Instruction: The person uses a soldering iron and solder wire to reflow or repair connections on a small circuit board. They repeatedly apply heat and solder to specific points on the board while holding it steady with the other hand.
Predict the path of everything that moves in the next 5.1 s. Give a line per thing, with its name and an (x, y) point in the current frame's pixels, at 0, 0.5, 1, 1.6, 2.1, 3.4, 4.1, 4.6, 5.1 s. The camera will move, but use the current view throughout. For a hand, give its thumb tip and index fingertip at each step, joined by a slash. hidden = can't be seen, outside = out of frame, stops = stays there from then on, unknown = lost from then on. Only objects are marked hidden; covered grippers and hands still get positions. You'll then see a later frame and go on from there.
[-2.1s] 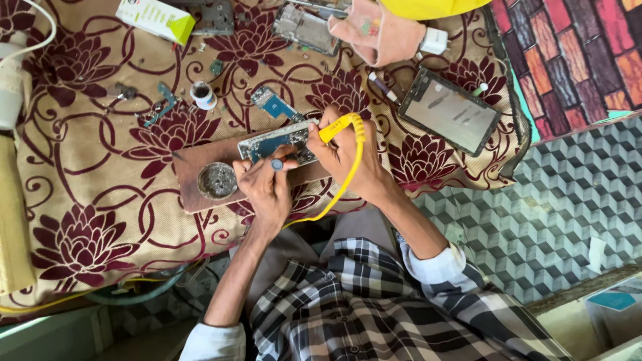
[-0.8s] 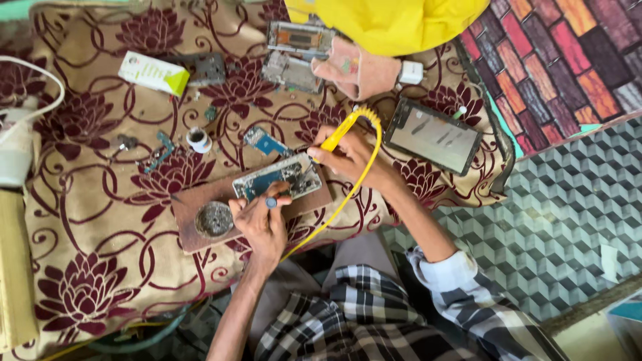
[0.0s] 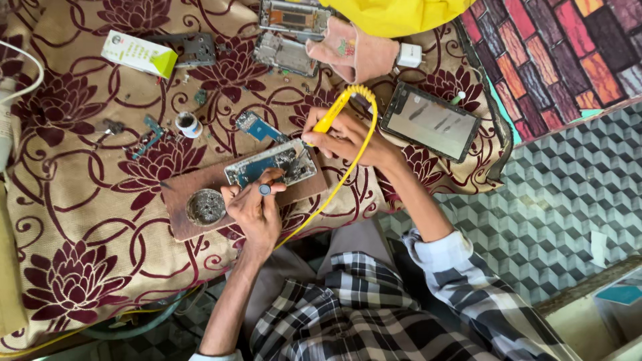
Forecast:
yellow soldering iron: (328, 117) (336, 124) (333, 126) (339, 127) (327, 116) (368, 129) (368, 150) stops
orange and black screwdriver: (266, 189) (266, 189) (268, 190) (266, 191) (268, 189) (255, 186) (255, 186) (258, 186) (250, 185)
left hand: (272, 179)/(282, 185) (273, 180)/(280, 183) (274, 180)/(280, 181) (272, 181)/(279, 181) (274, 180)/(278, 180) (264, 180)/(274, 184) (267, 181)/(279, 183) (265, 180)/(277, 184) (258, 181)/(271, 182)
right hand: (306, 140)/(312, 143) (314, 137)/(321, 142) (312, 130)/(330, 144) (318, 129)/(335, 146) (307, 126)/(325, 139) (358, 124)/(356, 135) (358, 146)/(356, 158) stops

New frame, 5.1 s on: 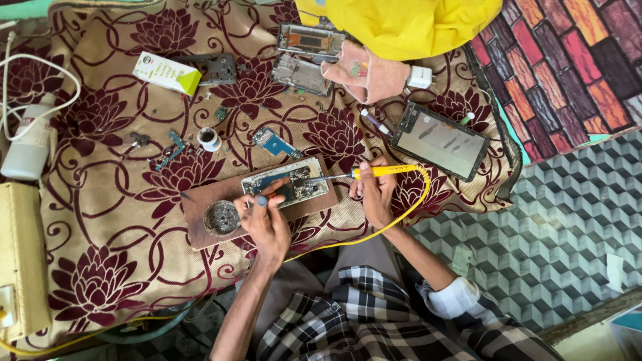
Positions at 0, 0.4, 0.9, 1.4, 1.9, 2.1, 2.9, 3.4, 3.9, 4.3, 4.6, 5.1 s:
yellow soldering iron: (374, 171) (369, 182) (366, 209) (365, 205) (376, 195) (373, 195) (369, 186) (392, 182) (399, 193) (326, 231) (296, 246) (276, 260)
orange and black screwdriver: (264, 200) (272, 201) (273, 203) (271, 199) (272, 199) (272, 201) (276, 200) (273, 197) (226, 247) (154, 254) (163, 248) (188, 243)
left hand: (272, 196)/(284, 197) (276, 194)/(288, 197) (278, 195)/(287, 194) (277, 196)/(288, 197) (276, 195)/(286, 193) (276, 195)/(286, 192) (280, 193)/(290, 194) (276, 193)/(288, 196) (226, 235)/(236, 227) (156, 249)/(170, 242) (168, 241)/(174, 230) (190, 237)/(198, 230)
right hand: (366, 168)/(365, 178) (359, 174)/(359, 184) (355, 201)/(358, 201) (353, 201)/(356, 201) (368, 189)/(367, 194) (366, 186)/(365, 192) (358, 177)/(357, 188) (387, 173)/(378, 188) (395, 187)/(384, 195) (311, 232)/(312, 223) (277, 249)/(283, 233) (256, 257)/(258, 241)

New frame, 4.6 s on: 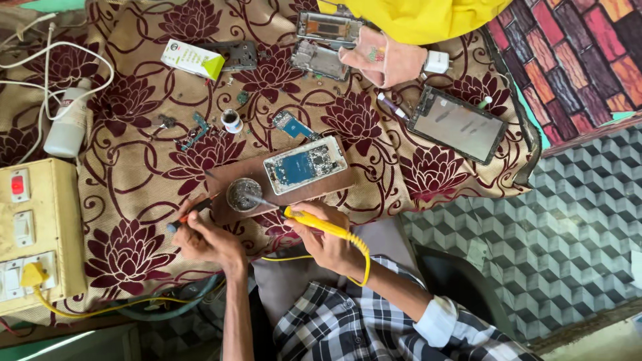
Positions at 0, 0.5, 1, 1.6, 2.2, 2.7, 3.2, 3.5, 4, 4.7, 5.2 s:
yellow soldering iron: (309, 220) (289, 232) (288, 231) (286, 222) (286, 229) (294, 226) (395, 165) (428, 167) (395, 165) (388, 166) (395, 146)
orange and black screwdriver: (184, 220) (207, 215) (220, 213) (200, 224) (218, 216) (205, 223) (219, 255) (222, 232) (262, 183) (282, 169) (285, 179)
left hand: (189, 212)/(194, 203) (209, 209)/(216, 204) (217, 204)/(217, 197) (204, 216)/(211, 208) (219, 211)/(229, 208) (209, 215)/(217, 209) (225, 237)/(226, 230) (227, 227)/(235, 221) (266, 181)/(278, 174) (285, 168)/(295, 165) (284, 176)/(295, 174)
right hand: (291, 222)/(296, 207) (270, 229)/(272, 213) (269, 227)/(271, 210) (267, 220)/(268, 206) (269, 227)/(270, 211) (279, 226)/(281, 210) (385, 161)/(383, 152) (421, 160)/(419, 150) (387, 157)/(377, 162) (377, 161)/(372, 166) (383, 138)/(376, 148)

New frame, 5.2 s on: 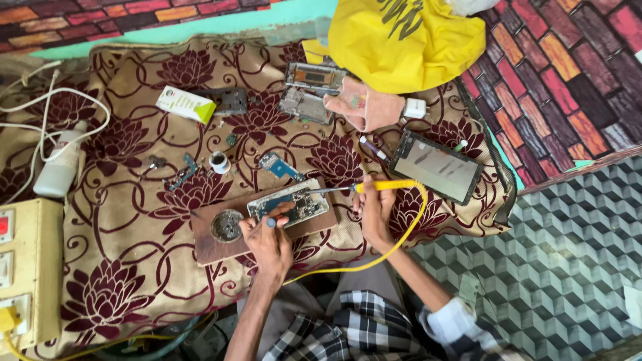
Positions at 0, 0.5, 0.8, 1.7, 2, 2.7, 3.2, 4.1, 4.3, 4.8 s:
yellow soldering iron: (377, 186) (360, 175) (354, 172) (325, 154) (325, 151) (347, 170) (368, 189) (369, 200) (364, 199) (376, 197)
orange and black screwdriver: (273, 220) (287, 234) (311, 245) (311, 245) (310, 245) (307, 244) (293, 239) (265, 209) (261, 207) (272, 201)
left hand: (272, 216)/(282, 214) (280, 230)/(289, 218) (302, 241)/(306, 226) (296, 242)/(304, 223) (294, 239)/(303, 225) (295, 236)/(301, 226) (284, 238)/(290, 217) (268, 206)/(277, 202) (267, 205)/(275, 206) (278, 208)/(270, 201)
right hand: (366, 179)/(360, 188) (352, 169)/(350, 176) (344, 166)/(346, 177) (308, 161)/(317, 165) (309, 161)/(318, 165) (331, 171)/(336, 176) (358, 183)/(359, 190) (355, 195)/(355, 200) (355, 195)/(354, 198) (373, 191)/(367, 193)

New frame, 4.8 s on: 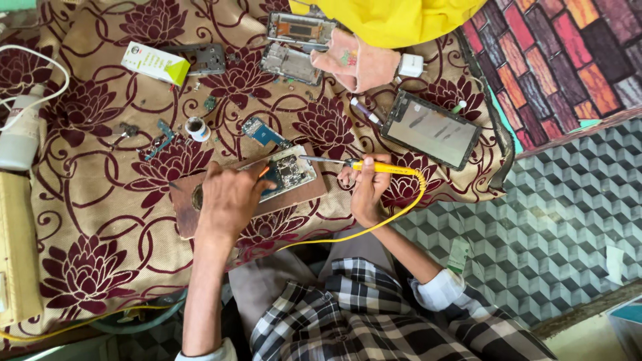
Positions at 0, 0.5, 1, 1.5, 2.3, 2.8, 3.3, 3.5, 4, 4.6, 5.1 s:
orange and black screwdriver: (264, 171) (274, 166) (278, 175) (254, 160) (266, 199) (285, 219) (274, 168) (273, 162) (272, 151) (203, 181) (237, 175)
large blue circuit board: (280, 175) (288, 179) (285, 183) (278, 170) (278, 182) (290, 187) (292, 185) (289, 177) (291, 171) (282, 177) (289, 178)
white phone frame: (279, 173) (288, 181) (289, 189) (295, 181) (295, 181) (295, 181) (295, 181) (295, 181) (295, 181) (295, 181) (282, 174)
left hand: (270, 179)/(261, 172) (272, 174)/(267, 166) (280, 190)/(269, 169) (268, 175)/(258, 178) (273, 190)/(277, 190) (294, 215)/(297, 207) (297, 210)/(265, 148) (294, 203)/(266, 162) (290, 181)/(269, 155) (224, 173)/(240, 173) (291, 204)/(259, 170)

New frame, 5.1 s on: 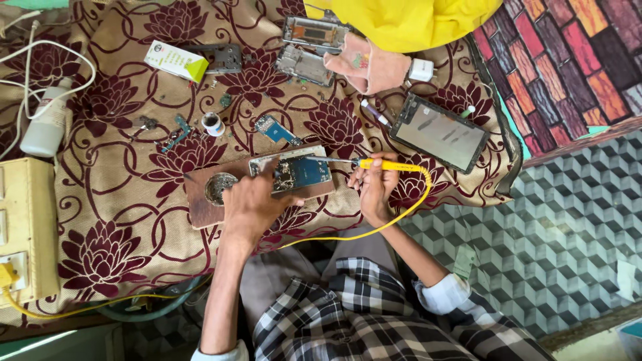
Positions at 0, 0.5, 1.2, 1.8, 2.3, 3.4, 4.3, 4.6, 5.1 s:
yellow soldering iron: (380, 164) (383, 164) (372, 166) (360, 179) (286, 185) (274, 183) (277, 188) (273, 188) (288, 166)
orange and black screwdriver: (248, 169) (274, 166) (222, 176) (211, 199) (204, 213) (202, 208) stops
white phone frame: (291, 167) (302, 175) (292, 179) stops
left hand: (299, 199)/(269, 166) (296, 196)/(274, 173) (236, 169)/(212, 148) (152, 214)/(165, 199) (243, 211)/(204, 192) (242, 201)/(218, 205) (244, 201)/(217, 207) (243, 198)/(218, 207) (243, 200)/(217, 217)
right hand: (378, 162)/(371, 160) (381, 158)/(373, 157) (369, 162)/(363, 157) (345, 177)/(344, 174) (268, 184)/(272, 182) (259, 188)/(264, 183) (259, 189)/(266, 186) (257, 189)/(262, 181) (274, 171)/(276, 170)

